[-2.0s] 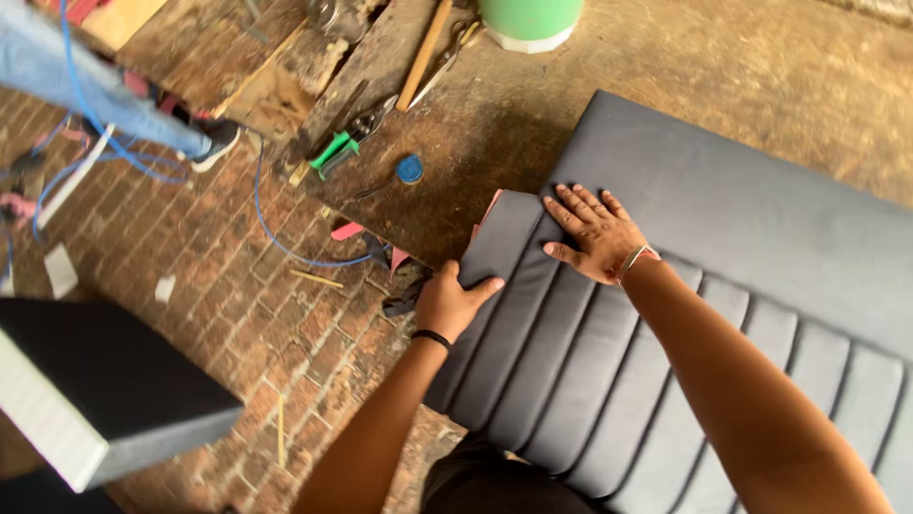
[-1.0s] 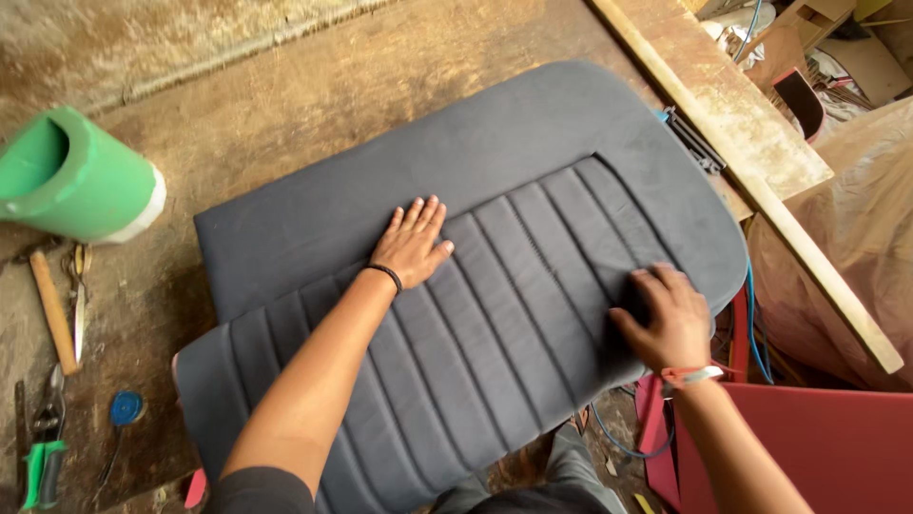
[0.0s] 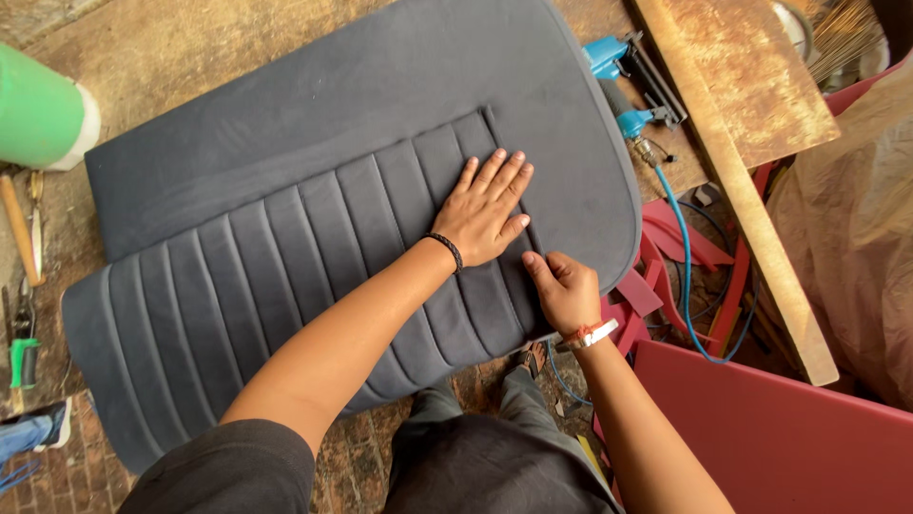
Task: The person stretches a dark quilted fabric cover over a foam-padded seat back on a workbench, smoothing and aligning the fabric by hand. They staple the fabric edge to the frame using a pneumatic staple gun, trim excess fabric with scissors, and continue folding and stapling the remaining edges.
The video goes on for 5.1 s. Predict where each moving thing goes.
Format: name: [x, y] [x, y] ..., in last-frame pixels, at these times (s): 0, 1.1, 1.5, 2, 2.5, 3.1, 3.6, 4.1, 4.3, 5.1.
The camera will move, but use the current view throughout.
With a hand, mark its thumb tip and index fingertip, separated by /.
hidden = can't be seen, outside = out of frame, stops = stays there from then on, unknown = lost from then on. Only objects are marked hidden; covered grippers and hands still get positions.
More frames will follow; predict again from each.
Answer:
grey padded seat back: [378, 164] [378, 164] [366, 143] [291, 136] outside outside stops
dark grey quilted fabric cover: [307, 286] [319, 292] [267, 290] [87, 154] outside outside outside outside outside outside
left hand: [525, 217]/[526, 164] [532, 333]/[533, 253] [506, 339]/[516, 229] outside outside outside outside unknown
right hand: [528, 255]/[550, 282] [546, 314]/[544, 275] [578, 337]/[547, 290] [459, 67]/[490, 65] outside outside [438, 33]/[437, 66] outside/[451, 10] outside outside/[459, 7]

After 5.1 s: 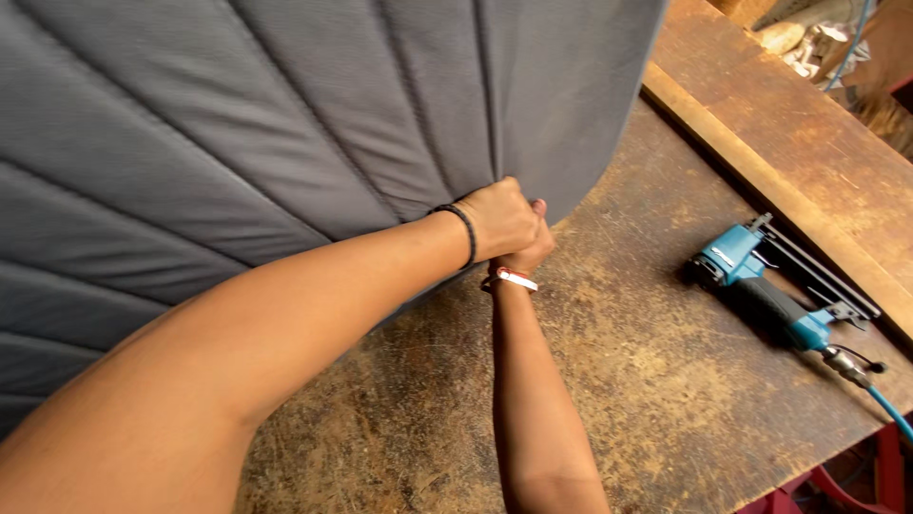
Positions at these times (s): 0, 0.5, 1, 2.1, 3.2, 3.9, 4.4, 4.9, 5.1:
grey padded seat back: [328, 143] [328, 143] [328, 143] [328, 143] [185, 175] [153, 150] [127, 164] [196, 226] [39, 314]
dark grey quilted fabric cover: [242, 143] [258, 134] [243, 150] [243, 157] outside outside outside [153, 278] outside
blue pneumatic staple gun: [773, 288] [776, 288] [523, 326] [507, 317] [714, 290] stops
left hand: [525, 228]/[512, 224] [509, 230]/[503, 230] [511, 221]/[506, 224] [511, 218]/[508, 220] [456, 112]/[465, 66] outside outside unknown
right hand: [541, 190]/[512, 206] [709, 303]/[795, 265] [515, 312]/[514, 305] [495, 292]/[491, 289] [577, 210]/[582, 170] outside outside outside outside

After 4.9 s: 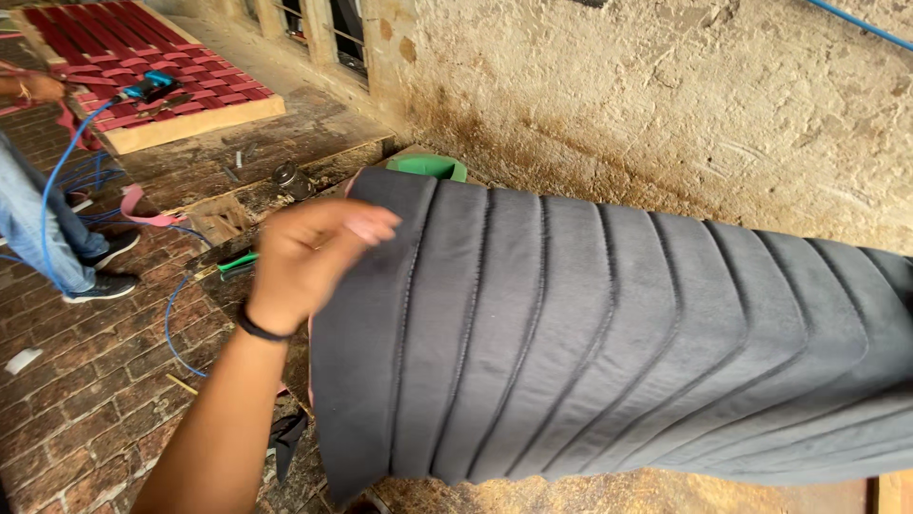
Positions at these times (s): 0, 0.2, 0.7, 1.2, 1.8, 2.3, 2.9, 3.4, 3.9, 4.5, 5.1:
grey padded seat back: [656, 343] [642, 341] [649, 357] [641, 358] [617, 423] [642, 368] stops
dark grey quilted fabric cover: [613, 328] [590, 321] [612, 356] [591, 345] [598, 382] [575, 400] [627, 375] [678, 353] [677, 370] [670, 405] [640, 380]
left hand: [343, 214]/[364, 209] [377, 200]/[406, 202] [457, 256]/[476, 253] [493, 259]/[553, 274] [484, 394]/[537, 413] [466, 399]/[481, 424] [406, 492]/[410, 467] [358, 356]/[368, 344] [400, 313]/[411, 312] [377, 306]/[386, 308] [379, 439]/[398, 380]
right hand: [846, 285]/[835, 248] [725, 275]/[730, 233] [568, 298]/[606, 234] [628, 302]/[688, 246] [533, 470]/[546, 483] [495, 495]/[494, 485] [504, 486]/[500, 473] [510, 476]/[509, 472] [522, 499]/[518, 486] outside/[519, 511] [512, 492]/[512, 479]

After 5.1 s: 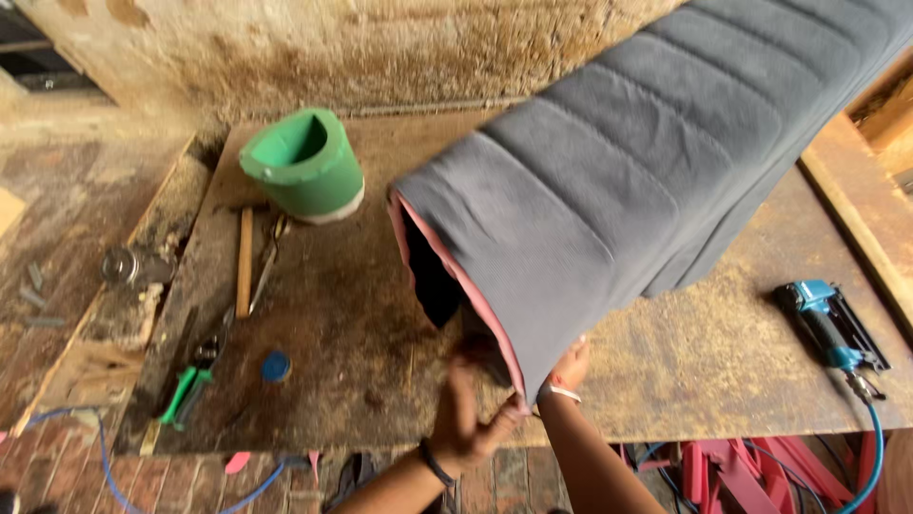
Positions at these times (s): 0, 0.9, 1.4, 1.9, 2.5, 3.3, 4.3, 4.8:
grey padded seat back: [685, 157] [685, 157] [614, 116] [561, 116] [545, 208] [566, 224] stops
dark grey quilted fabric cover: [642, 164] [622, 144] [581, 141] [537, 118] [510, 210] [514, 218] [518, 205] [495, 235]
blue pneumatic staple gun: [830, 326] [830, 326] [830, 326] [830, 326] [830, 326] [830, 326] [830, 326] [802, 314]
left hand: [511, 387]/[474, 329] [506, 368]/[498, 376] [504, 339]/[488, 357] [458, 312]/[453, 331] [489, 378]/[485, 393] [489, 388]/[460, 363] [498, 380]/[498, 378] [483, 395]/[488, 391]
right hand: [582, 335]/[569, 327] [679, 234]/[708, 225] [420, 5]/[429, 4] [358, 32]/[375, 19] [367, 192]/[367, 170] [510, 347]/[506, 345] [532, 347]/[521, 350] [778, 325]/[814, 307]

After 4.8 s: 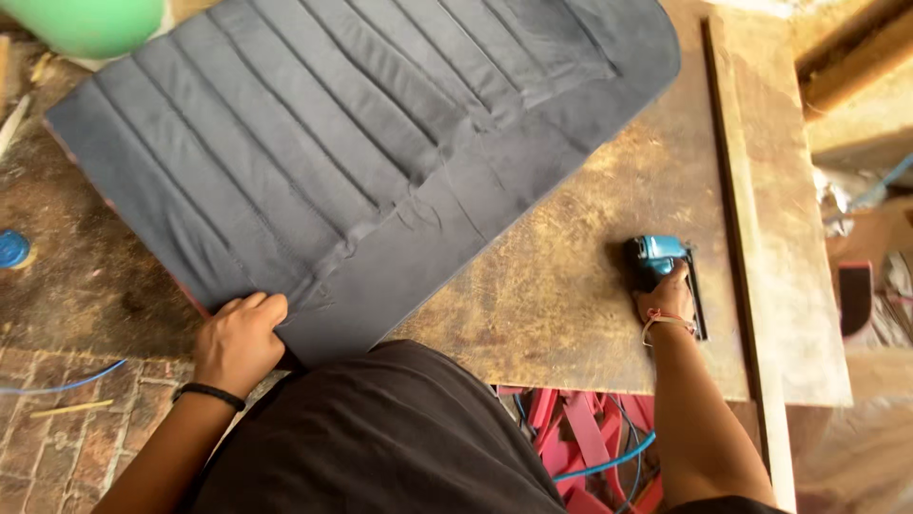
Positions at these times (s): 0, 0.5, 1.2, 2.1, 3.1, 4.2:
grey padded seat back: [399, 143] [399, 143] [399, 143] [431, 129] [428, 127] [476, 206]
dark grey quilted fabric cover: [335, 128] [355, 92] [351, 96] [348, 117] [353, 90] [411, 137]
blue pneumatic staple gun: [668, 278] [431, 243] [362, 258] [538, 157] [515, 129] [591, 180]
left hand: [271, 321]/[278, 318] [285, 308]/[293, 299] [299, 302]/[304, 303] [425, 242]/[399, 191] [433, 266]/[454, 214] [305, 215]/[294, 179]
right hand: [643, 285]/[683, 272] [412, 269]/[421, 249] [331, 288]/[360, 272] [546, 171]/[509, 129] [594, 43]/[624, 32] [594, 214]/[582, 188]

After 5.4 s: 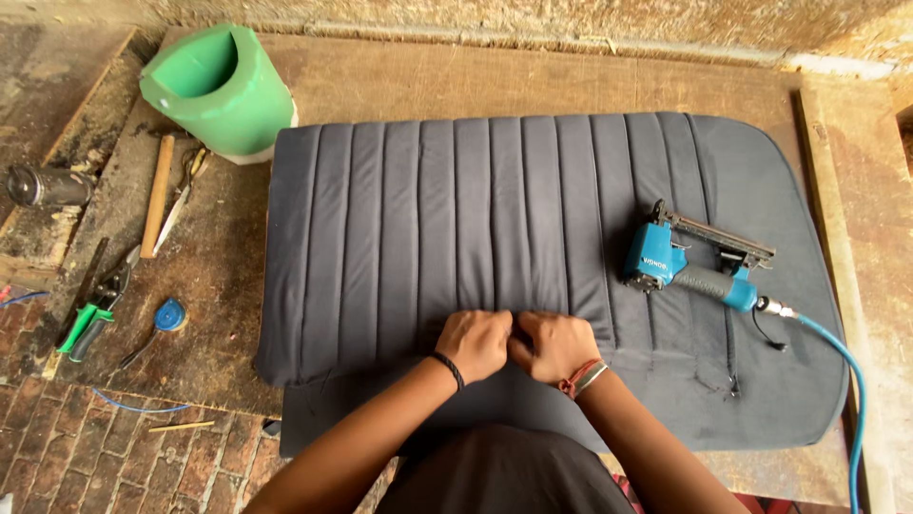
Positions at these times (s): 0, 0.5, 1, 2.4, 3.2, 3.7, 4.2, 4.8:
dark grey quilted fabric cover: [492, 243] [493, 247] [494, 254] [485, 259] [497, 261] [486, 275] stops
blue pneumatic staple gun: [695, 266] [695, 266] [695, 266] [544, 429] [536, 440] [465, 425] [410, 420] [421, 426]
left hand: [503, 330]/[498, 334] [516, 264]/[514, 249] [532, 377]/[560, 346] [508, 420]/[509, 347] [452, 378]/[450, 383] [442, 400]/[448, 396] [429, 405]/[433, 400] [378, 382]/[392, 365]
right hand: [519, 346]/[530, 336] [535, 367]/[532, 365] [613, 364]/[608, 347] [545, 417]/[560, 438] [538, 417]/[551, 438] [483, 412]/[499, 439] [437, 411]/[455, 434] [444, 410]/[458, 431]

